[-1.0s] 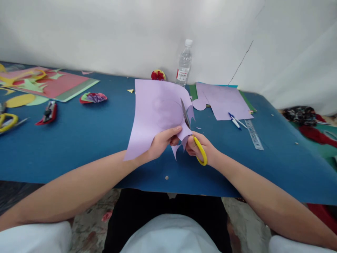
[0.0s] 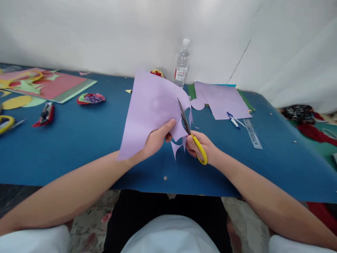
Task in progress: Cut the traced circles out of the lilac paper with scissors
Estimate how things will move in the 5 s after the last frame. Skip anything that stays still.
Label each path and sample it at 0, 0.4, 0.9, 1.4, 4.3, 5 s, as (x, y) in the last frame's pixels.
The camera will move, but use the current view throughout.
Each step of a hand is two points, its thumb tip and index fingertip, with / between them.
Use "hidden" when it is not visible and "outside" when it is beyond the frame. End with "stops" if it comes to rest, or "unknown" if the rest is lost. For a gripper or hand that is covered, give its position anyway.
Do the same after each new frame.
lilac paper sheet with circular cutouts: (152, 108) (153, 109) (154, 108) (154, 108) (153, 117) (152, 106)
left hand: (175, 118)/(169, 138) (179, 121)/(169, 140) (178, 121)/(170, 138) (177, 120)/(170, 135) (182, 129)/(176, 128) (180, 123)/(170, 135)
right hand: (186, 135)/(188, 143) (186, 136)/(187, 144) (185, 138)/(188, 144) (184, 137)/(190, 143) (178, 142)/(189, 145) (181, 139)/(191, 143)

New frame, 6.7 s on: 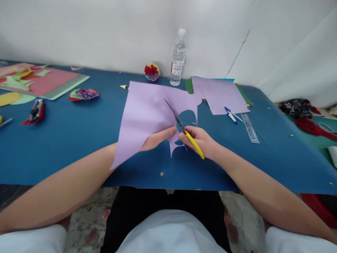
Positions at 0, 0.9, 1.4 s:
lilac paper sheet with circular cutouts: (147, 112) (147, 104) (147, 103)
left hand: (176, 127)/(172, 132) (175, 124)/(165, 136) (176, 123)/(164, 136)

